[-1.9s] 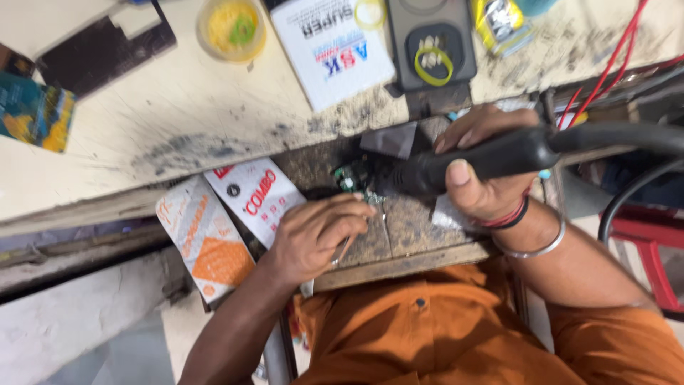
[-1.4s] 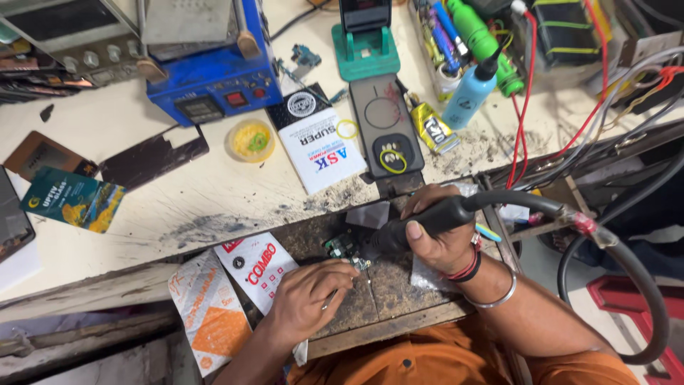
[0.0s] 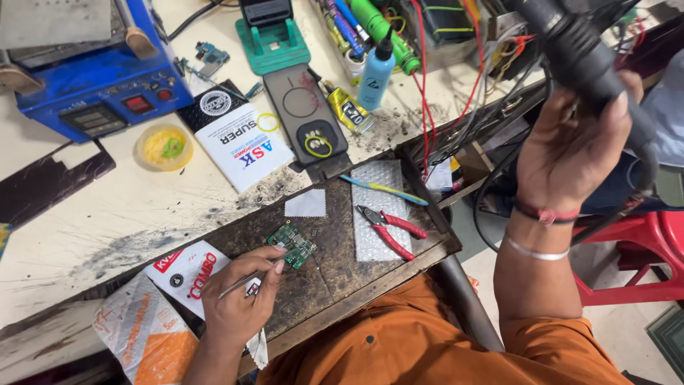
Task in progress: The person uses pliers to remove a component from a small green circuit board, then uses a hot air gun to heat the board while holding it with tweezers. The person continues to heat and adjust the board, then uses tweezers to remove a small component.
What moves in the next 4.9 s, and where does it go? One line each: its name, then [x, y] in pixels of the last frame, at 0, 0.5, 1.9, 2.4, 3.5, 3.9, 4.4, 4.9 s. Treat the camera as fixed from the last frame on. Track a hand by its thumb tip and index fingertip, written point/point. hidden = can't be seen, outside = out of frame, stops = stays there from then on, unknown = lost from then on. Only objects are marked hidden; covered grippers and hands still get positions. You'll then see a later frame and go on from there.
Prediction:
black hot air gun: [582, 59] [528, 17] hidden hidden hidden hidden hidden hidden
metal tweezers: [246, 279] [239, 272] [360, 242] [356, 241] [345, 226] [341, 210] [346, 205] [378, 191]
small silver metal component: [296, 240] [296, 240] [296, 240] [296, 240] [289, 231] [290, 230] [291, 231] [309, 214]
left hand: [280, 264]/[265, 265] [274, 257]/[262, 260] [266, 243]/[266, 229] [263, 248]/[270, 237] [264, 249]/[270, 238] [263, 249]/[270, 238] [263, 249]/[269, 237] [269, 249]/[269, 237]
right hand: [626, 106]/[617, 83] [557, 42]/[540, 43] [345, 249]/[346, 243] [339, 247]/[339, 242] [329, 232]/[329, 225] [327, 223]/[328, 214] [330, 216]/[334, 208] [357, 198]/[365, 192]

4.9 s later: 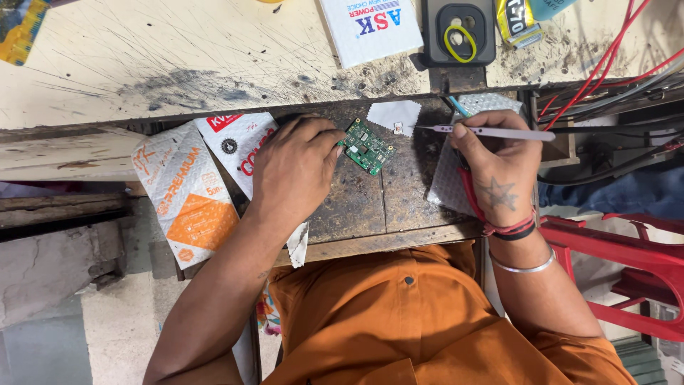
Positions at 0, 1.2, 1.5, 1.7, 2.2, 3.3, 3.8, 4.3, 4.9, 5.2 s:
metal tweezers: [486, 132] [454, 148] [461, 151] [470, 149] [475, 143] [490, 144] [490, 147] [469, 182] [471, 193] [471, 210]
small silver metal component: [398, 127] [399, 126] [399, 126] [407, 131] [411, 116] [393, 137] stops
right hand: [456, 130]/[468, 126] [429, 146]/[436, 140] [435, 148]/[443, 143] [441, 148]/[452, 141] [447, 139]/[458, 135] [453, 131]/[466, 131] [461, 136]/[476, 136] [443, 178]/[453, 175] [444, 187]/[455, 182] [444, 202]/[455, 196]

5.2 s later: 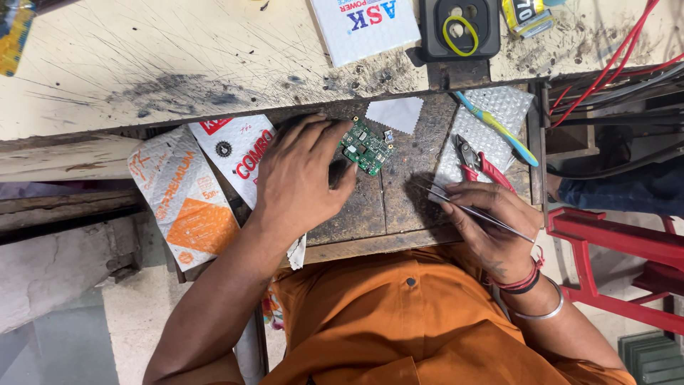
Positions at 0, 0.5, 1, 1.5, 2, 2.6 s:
metal tweezers: [474, 211] [464, 184] [459, 163] [448, 169] [467, 184] [499, 231]
small green circuit board: [364, 148] [366, 147] [365, 147] [359, 153] [359, 160] [360, 163]
left hand: [352, 166]/[345, 122] [346, 155]/[348, 119] [342, 153]/[346, 121] [337, 152]/[344, 120] [332, 155]/[346, 124] [332, 148]/[342, 145]
right hand: [447, 202]/[458, 196] [436, 181]/[444, 175] [435, 155]/[440, 149] [420, 165]/[425, 160] [438, 179]/[447, 175] [462, 225]/[477, 213]

